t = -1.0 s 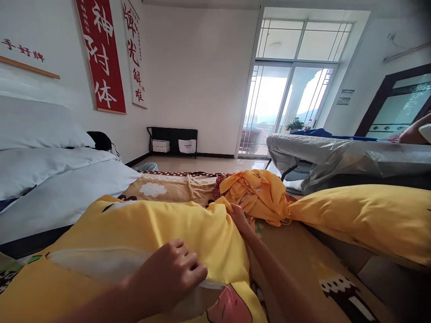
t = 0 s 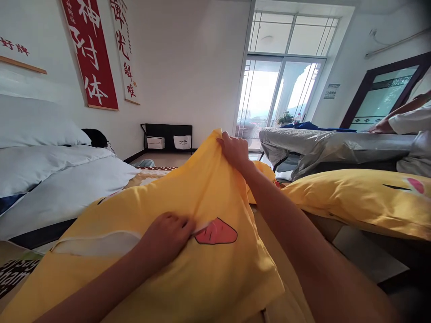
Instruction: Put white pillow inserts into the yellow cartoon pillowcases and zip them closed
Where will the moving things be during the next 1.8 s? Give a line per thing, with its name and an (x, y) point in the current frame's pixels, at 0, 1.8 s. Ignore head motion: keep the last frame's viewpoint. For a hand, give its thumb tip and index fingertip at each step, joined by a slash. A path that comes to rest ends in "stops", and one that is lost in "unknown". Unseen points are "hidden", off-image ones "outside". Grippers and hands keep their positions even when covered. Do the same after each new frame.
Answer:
yellow cartoon pillowcase with white pillow insert: (148, 238) (130, 239)
right hand: (218, 143)/(222, 144) (190, 245)/(193, 229)

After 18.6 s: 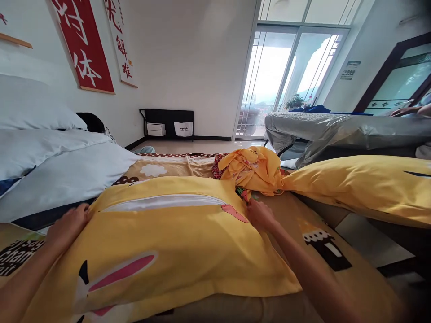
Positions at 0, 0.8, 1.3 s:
yellow cartoon pillowcase with white pillow insert: (162, 242) (177, 225) (185, 227)
left hand: (93, 209)/(91, 210) (194, 208)/(186, 215) (163, 199)/(145, 210)
right hand: (248, 206)/(249, 207) (218, 210)/(213, 215) (236, 200)/(233, 206)

